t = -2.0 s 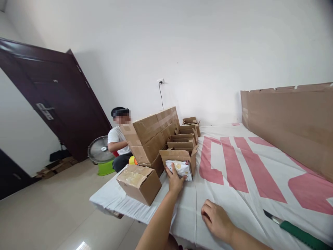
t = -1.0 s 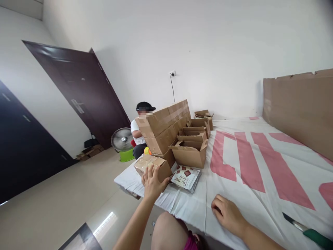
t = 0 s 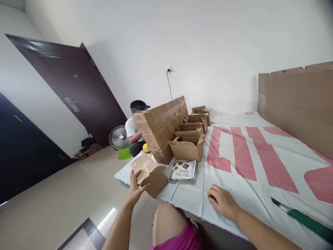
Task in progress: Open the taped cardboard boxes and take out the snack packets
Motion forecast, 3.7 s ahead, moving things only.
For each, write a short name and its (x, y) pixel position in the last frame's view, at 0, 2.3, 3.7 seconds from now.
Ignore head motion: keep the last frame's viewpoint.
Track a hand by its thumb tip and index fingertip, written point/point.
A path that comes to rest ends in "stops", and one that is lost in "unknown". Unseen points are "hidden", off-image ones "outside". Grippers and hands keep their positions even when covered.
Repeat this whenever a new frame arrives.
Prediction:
white snack packet: (184, 170) (185, 157) (181, 155)
small taped cardboard box: (149, 175) (243, 200) (233, 192)
green utility knife: (304, 219) (304, 219) (225, 171)
left hand: (148, 181)/(140, 170) (187, 162)/(182, 156) (205, 193)/(210, 183)
right hand: (212, 198)/(209, 201) (270, 222)/(269, 199) (239, 171)/(230, 170)

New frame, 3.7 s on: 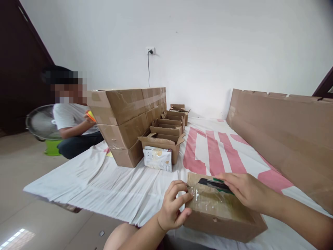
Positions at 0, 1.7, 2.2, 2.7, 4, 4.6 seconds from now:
small taped cardboard box: (221, 207) (220, 204) (220, 204) (220, 205) (229, 203) (222, 200)
green utility knife: (219, 185) (245, 183) (220, 186) (265, 189) hidden hidden
small white sticker label: hidden hidden hidden hidden (194, 206) (189, 199)
left hand: (189, 212)/(194, 197) (193, 208)/(194, 194) (193, 209)/(194, 196) (192, 206)/(195, 195) (171, 183)/(173, 179) (197, 203)/(191, 190)
right hand: (226, 181)/(216, 179) (254, 182)/(246, 178) (229, 186)/(220, 182) (277, 188)/(266, 183) (261, 222)/(254, 211) (247, 215)/(242, 205)

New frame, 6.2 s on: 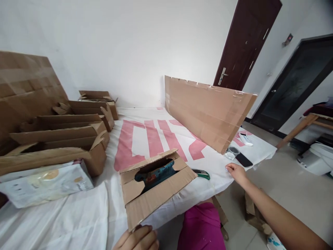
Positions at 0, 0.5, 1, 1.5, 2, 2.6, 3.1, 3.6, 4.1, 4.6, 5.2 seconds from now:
small taped cardboard box: (155, 186) (155, 186) (159, 188) (164, 195) (155, 189) (122, 174) (118, 176) (119, 183) (110, 191) (114, 186) (110, 189)
blue snack packet: (156, 175) (156, 175) (156, 175) (157, 188) (145, 194) (171, 177) (171, 191) (167, 196) stops
small white sticker label: (227, 167) (230, 172) (233, 179) (233, 179) (233, 179) (233, 179) (233, 179) hidden hidden hidden hidden
right hand: (225, 167)/(225, 169) (232, 168)/(231, 170) (194, 168)/(191, 165) (170, 182)/(165, 179) (161, 186)/(159, 191) (188, 172)/(183, 171) (180, 181)/(177, 171) (157, 183)/(153, 173) (150, 171)/(147, 164) (147, 171)/(145, 167) (124, 181)/(118, 185)

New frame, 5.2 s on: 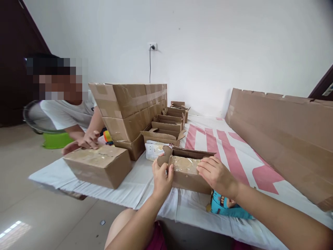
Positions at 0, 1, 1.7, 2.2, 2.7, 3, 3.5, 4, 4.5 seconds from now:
left hand: (170, 165)/(170, 173) (170, 166)/(169, 174) (170, 166)/(169, 174) (171, 166)/(169, 175) (171, 166)/(171, 175) (172, 166)/(173, 170) (175, 169)/(177, 169) (171, 170)/(172, 166) (175, 172)/(181, 164)
right hand: (201, 169)/(196, 171) (196, 162)/(196, 163) (198, 169)/(199, 174) (199, 161)/(197, 164) (213, 146)/(212, 148) (227, 165)/(224, 167) (226, 160)/(230, 162) (217, 166)/(216, 169) (221, 183)/(220, 188)

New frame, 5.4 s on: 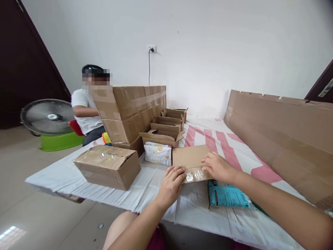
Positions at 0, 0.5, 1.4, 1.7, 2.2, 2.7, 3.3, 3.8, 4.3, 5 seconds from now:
small taped cardboard box: (192, 165) (193, 166) (195, 166) (197, 168) stops
right hand: (205, 166)/(200, 163) (209, 167)/(203, 164) (210, 170)/(206, 174) (212, 173)/(210, 176) (211, 174)/(209, 179) (225, 173)/(219, 174) (222, 173)/(217, 174) (220, 183)/(217, 190) (210, 177)/(204, 178) (202, 182)/(199, 186)

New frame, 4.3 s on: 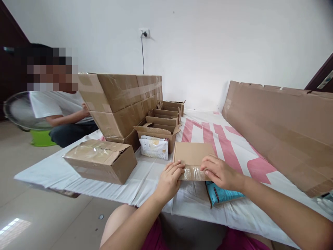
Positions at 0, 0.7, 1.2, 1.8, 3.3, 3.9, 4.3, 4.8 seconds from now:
small taped cardboard box: (195, 162) (195, 160) (194, 161) (194, 161) (176, 169) (164, 163) (155, 161) (154, 152)
left hand: (177, 175)/(186, 173) (177, 176)/(186, 174) (175, 176)/(185, 174) (177, 174)/(185, 173) (157, 143)/(157, 146) (149, 138)/(148, 136) (164, 184)/(159, 186) (159, 167)/(157, 175)
right hand: (207, 171)/(201, 172) (199, 175)/(196, 179) (196, 174)/(195, 177) (200, 175)/(198, 175) (235, 218)/(230, 217) (232, 218)/(228, 219) stops

